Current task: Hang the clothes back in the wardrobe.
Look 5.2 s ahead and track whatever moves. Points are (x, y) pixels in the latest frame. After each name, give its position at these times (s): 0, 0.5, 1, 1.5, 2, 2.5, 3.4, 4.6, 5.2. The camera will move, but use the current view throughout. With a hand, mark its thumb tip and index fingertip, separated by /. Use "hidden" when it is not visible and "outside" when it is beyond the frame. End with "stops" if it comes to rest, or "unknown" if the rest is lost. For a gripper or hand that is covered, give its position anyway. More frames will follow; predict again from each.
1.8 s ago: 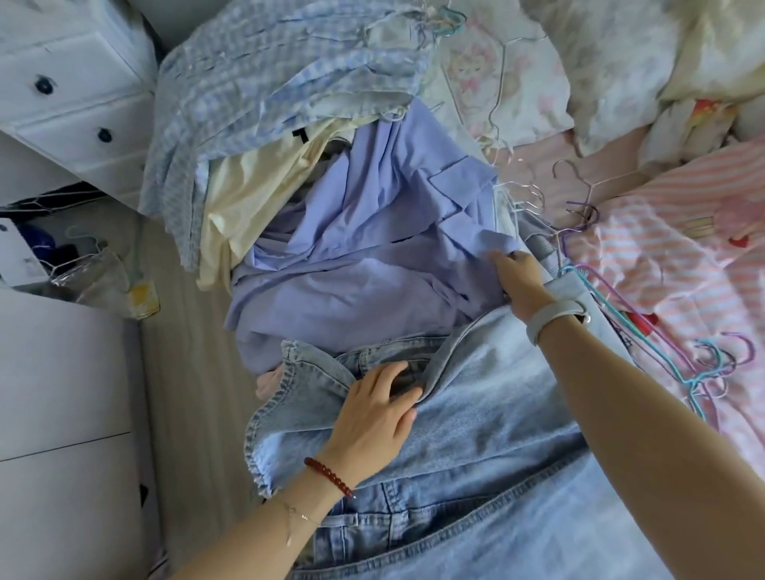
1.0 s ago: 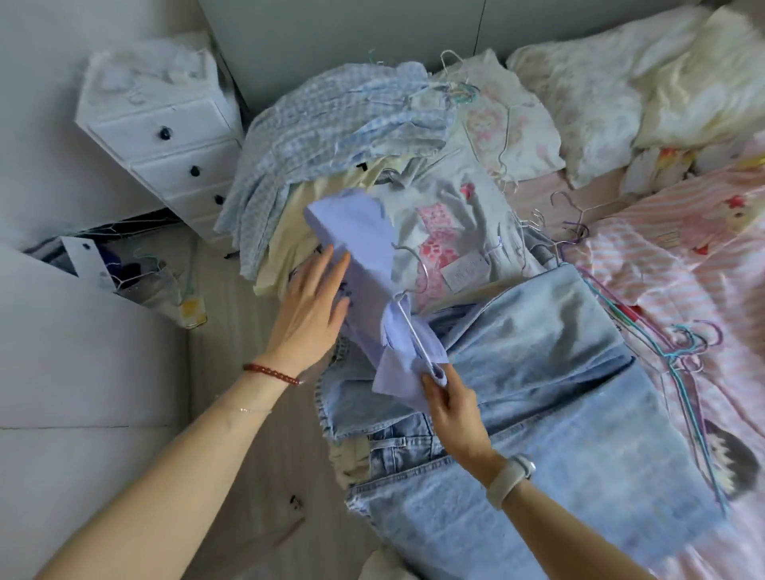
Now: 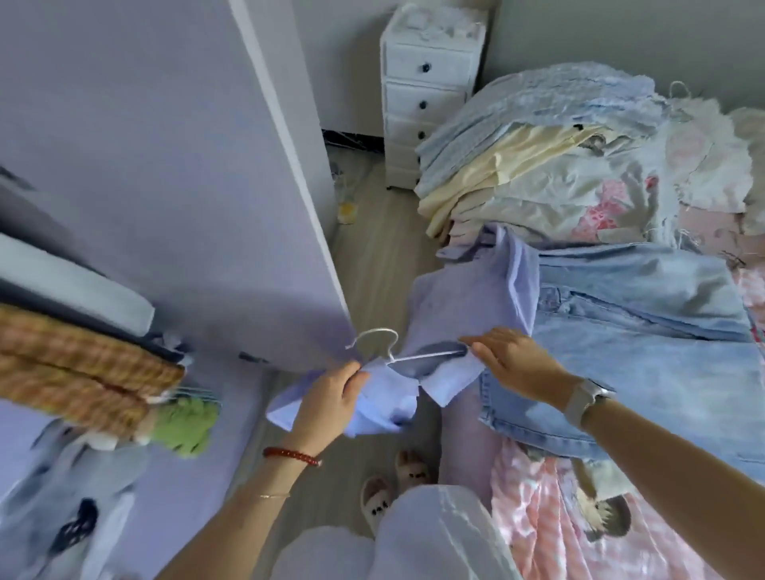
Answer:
lavender button-up shirt on hanger: (442, 335) (246, 447) outside outside outside outside outside stops
left hand: (360, 371)/(356, 386) outside unknown
right hand: (467, 339)/(460, 338) (148, 390)/(158, 389) outside outside outside outside (393, 332)/(390, 308) (664, 239)/(665, 243) (656, 243)/(658, 243)

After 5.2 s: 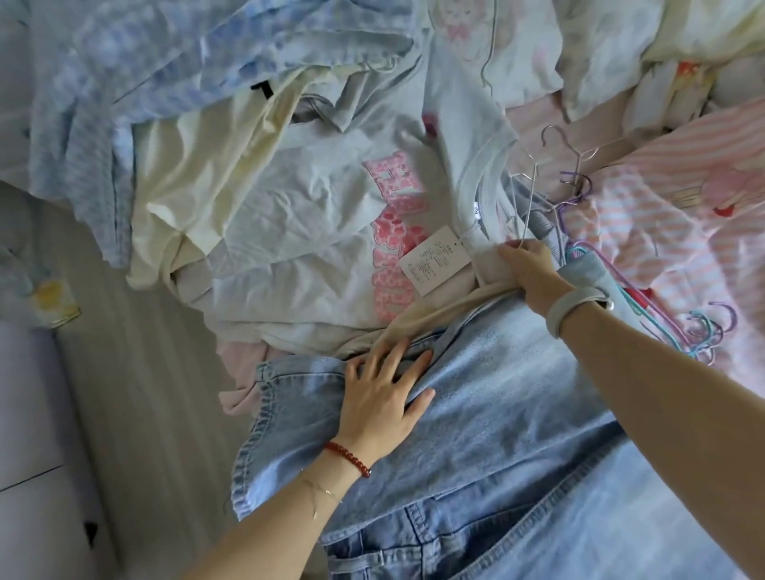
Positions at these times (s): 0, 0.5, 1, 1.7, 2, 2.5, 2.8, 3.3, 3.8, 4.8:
white T-shirt with pink paw print on hanger: (359, 221) (374, 227) (434, 211) hidden outside outside outside hidden hidden hidden
left hand: (428, 386)/(422, 360) (460, 412)/(444, 362) (409, 352)/(401, 363) unknown
right hand: (498, 249)/(499, 247) (524, 222)/(509, 223) outside unknown

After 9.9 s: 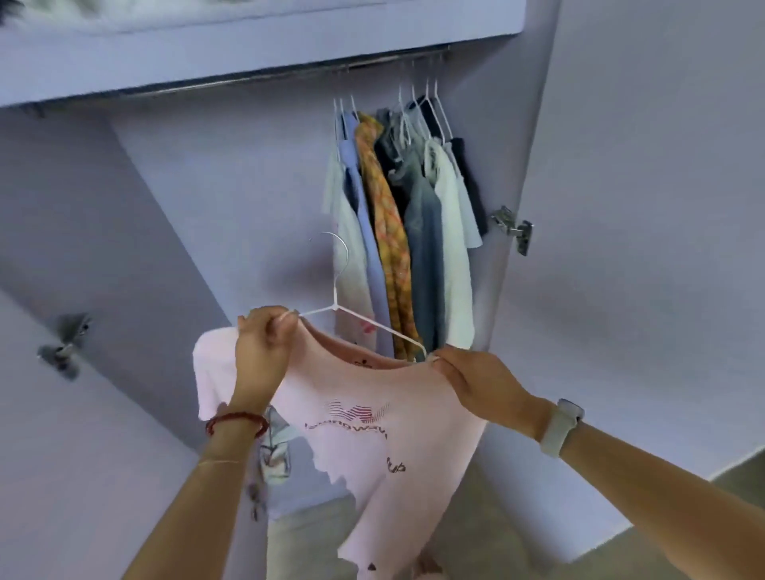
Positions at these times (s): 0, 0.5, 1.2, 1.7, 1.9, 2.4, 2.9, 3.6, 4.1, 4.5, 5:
pink T-shirt with red lettering on hanger: (377, 437) (331, 313) (341, 278) (353, 263) (369, 343) stops
left hand: (290, 316)/(293, 316) (237, 198)/(226, 174) (235, 129)/(226, 65) (277, 210)/(273, 168) (338, 276)/(345, 244) (612, 500)/(648, 481) outside outside outside outside outside
right hand: (436, 355)/(430, 356) (332, 215)/(338, 234) (330, 156)/(331, 163) (339, 202)/(337, 178) (392, 270)/(391, 248) (731, 564)/(741, 539) outside outside outside outside outside

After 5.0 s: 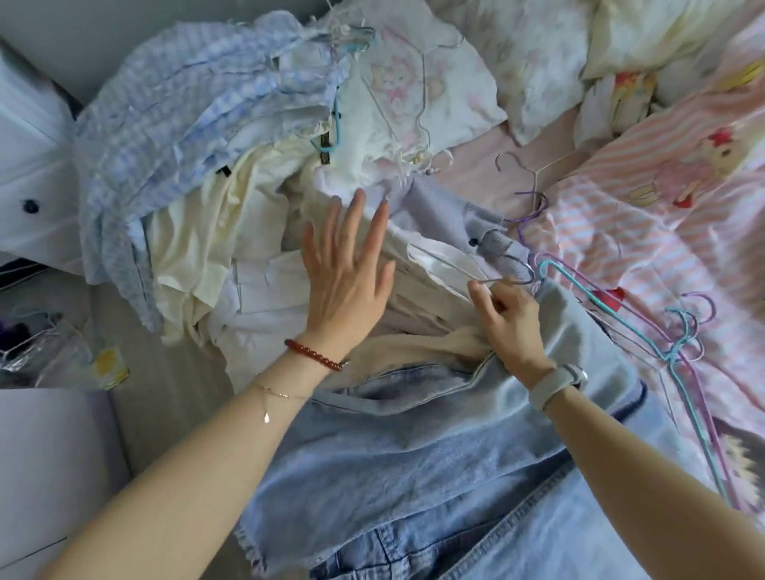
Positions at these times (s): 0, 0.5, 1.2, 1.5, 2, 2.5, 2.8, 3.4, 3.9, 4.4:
white embroidered top on hanger: (400, 281) (372, 314) (184, 327) outside outside outside outside hidden hidden hidden
left hand: (391, 259)/(381, 211) (314, 278)/(311, 283) outside unknown
right hand: (471, 280)/(496, 317) (471, 322)/(491, 286) (307, 123)/(337, 104) unknown

